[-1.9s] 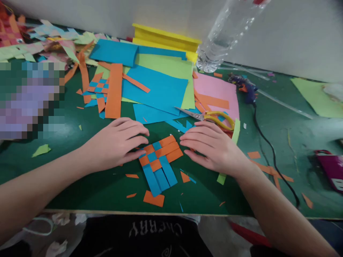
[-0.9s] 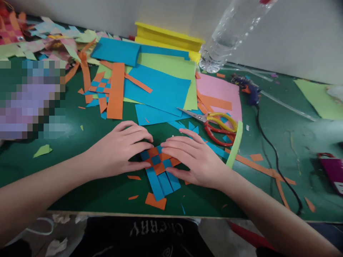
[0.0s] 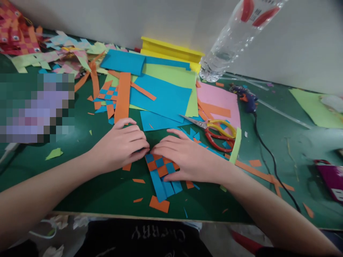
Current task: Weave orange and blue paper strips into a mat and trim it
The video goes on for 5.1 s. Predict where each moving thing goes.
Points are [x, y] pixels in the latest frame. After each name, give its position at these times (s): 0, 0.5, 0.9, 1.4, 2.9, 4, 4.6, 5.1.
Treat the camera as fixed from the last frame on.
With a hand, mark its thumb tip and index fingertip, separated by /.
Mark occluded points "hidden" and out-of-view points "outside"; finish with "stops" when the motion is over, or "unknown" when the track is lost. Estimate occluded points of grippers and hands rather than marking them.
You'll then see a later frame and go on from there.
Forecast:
orange and blue woven paper mat: [163, 171] [163, 159] [163, 160] [163, 160] [163, 161] stops
left hand: [149, 147]/[145, 150] [150, 148]/[150, 146] [153, 154]/[150, 150] [152, 152]/[149, 152] [156, 161]/[152, 153] [157, 164]/[152, 160] [156, 168]/[152, 167] [155, 175]/[158, 171]
right hand: [162, 182]/[152, 157] [159, 163]/[155, 142] [160, 143]/[158, 141] [158, 144]/[157, 143] [159, 153]/[159, 149] [158, 163]/[162, 158] [158, 160]/[162, 158] [159, 159]/[161, 158]

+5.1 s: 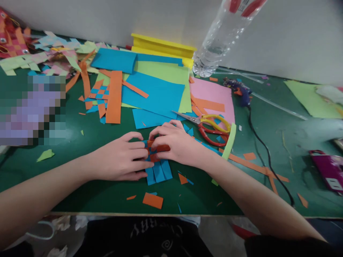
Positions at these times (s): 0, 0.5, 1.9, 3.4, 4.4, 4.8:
left hand: [148, 171]/[151, 168] [145, 151]/[143, 153] [147, 162]/[151, 160] [148, 146]/[149, 137] [153, 152]/[152, 135] [154, 148]/[153, 134]
right hand: [152, 156]/[155, 155] [153, 147]/[154, 151] [183, 142]/[179, 139] [170, 171]/[159, 147] [171, 174]/[158, 146] [171, 175]/[158, 146]

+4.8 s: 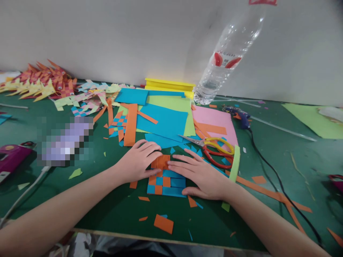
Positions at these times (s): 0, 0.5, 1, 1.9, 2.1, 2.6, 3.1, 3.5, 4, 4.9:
left hand: [163, 169]/[161, 156] [160, 161]/[156, 154] [162, 171]/[156, 154] [161, 169]/[156, 154] [159, 168]/[156, 154] [161, 167]/[157, 152] [159, 163]/[155, 153] [158, 164]/[159, 153] [160, 165]/[161, 153] [157, 155]/[156, 159]
right hand: [180, 197]/[167, 167] [181, 193]/[169, 161] [180, 190]/[170, 160] [179, 188]/[169, 160] [179, 186]/[169, 159] [179, 192]/[168, 162] [182, 186]/[172, 158] [183, 183]/[173, 155] [184, 175]/[176, 155] [188, 162]/[181, 152]

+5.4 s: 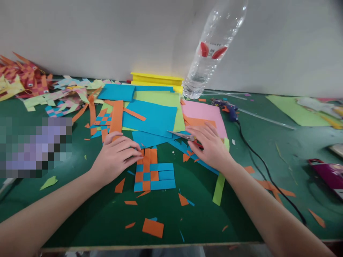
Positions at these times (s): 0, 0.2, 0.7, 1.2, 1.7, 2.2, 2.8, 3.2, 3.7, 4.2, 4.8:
purple hot glue gun: [228, 108] [228, 108] [226, 106] [239, 101] [206, 111] [174, 135] [167, 139] [167, 140] [167, 140] [167, 139] [169, 137]
left hand: [142, 155]/[140, 157] [139, 157]/[139, 160] [143, 167]/[146, 168] [141, 177]/[144, 177] [141, 181]/[142, 180] [145, 184]/[142, 184] stops
right hand: [190, 141]/[184, 132] [213, 121]/[212, 112] [227, 111]/[232, 108] [229, 101]/[233, 98] [202, 125]/[216, 112] [183, 146]/[184, 131] [181, 149]/[177, 135] [182, 149]/[178, 136] [182, 148]/[178, 136] stops

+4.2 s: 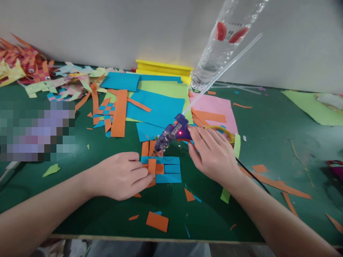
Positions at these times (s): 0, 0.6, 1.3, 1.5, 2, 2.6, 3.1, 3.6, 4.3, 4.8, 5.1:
purple hot glue gun: [175, 131] [177, 128] [185, 121] [193, 116] [230, 101] [248, 110] [247, 106] [242, 102] stops
scissors with red and yellow handles: [199, 143] [199, 143] [199, 143] [199, 143] [199, 143] [199, 143] [199, 143] [199, 143] [204, 135] [212, 128] [196, 146]
left hand: [147, 178]/[147, 178] [148, 178]/[148, 179] [143, 155]/[153, 155] [145, 155]/[154, 147] [146, 157]/[146, 156] [146, 159]/[145, 159] [148, 163]/[148, 164] [148, 162]/[147, 164] [138, 155]/[137, 153] [147, 172]/[141, 169] [146, 172]/[134, 167]
right hand: [191, 142]/[188, 128] [191, 142]/[189, 126] [192, 138]/[197, 117] [197, 132]/[206, 112] [221, 115]/[238, 104] [245, 116]/[252, 115] [242, 115]/[252, 112] [239, 106]/[248, 102] [214, 144]/[207, 132] [222, 139]/[221, 127] [209, 150]/[202, 139]

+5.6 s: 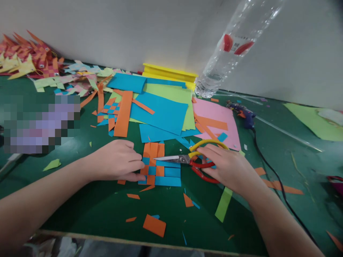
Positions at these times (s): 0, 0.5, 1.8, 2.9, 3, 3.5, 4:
scissors with red and yellow handles: [190, 160] [192, 154] [186, 154] [185, 160] [186, 160] [192, 156] [191, 158]
left hand: [148, 174]/[136, 168] [148, 174]/[137, 169] [143, 175]/[144, 154] stops
right hand: [204, 161]/[196, 152] [206, 159]/[200, 150] [205, 155]/[197, 148] [210, 157]/[196, 152] [211, 156]/[196, 151] [215, 153]/[202, 147] [209, 155]/[200, 150]

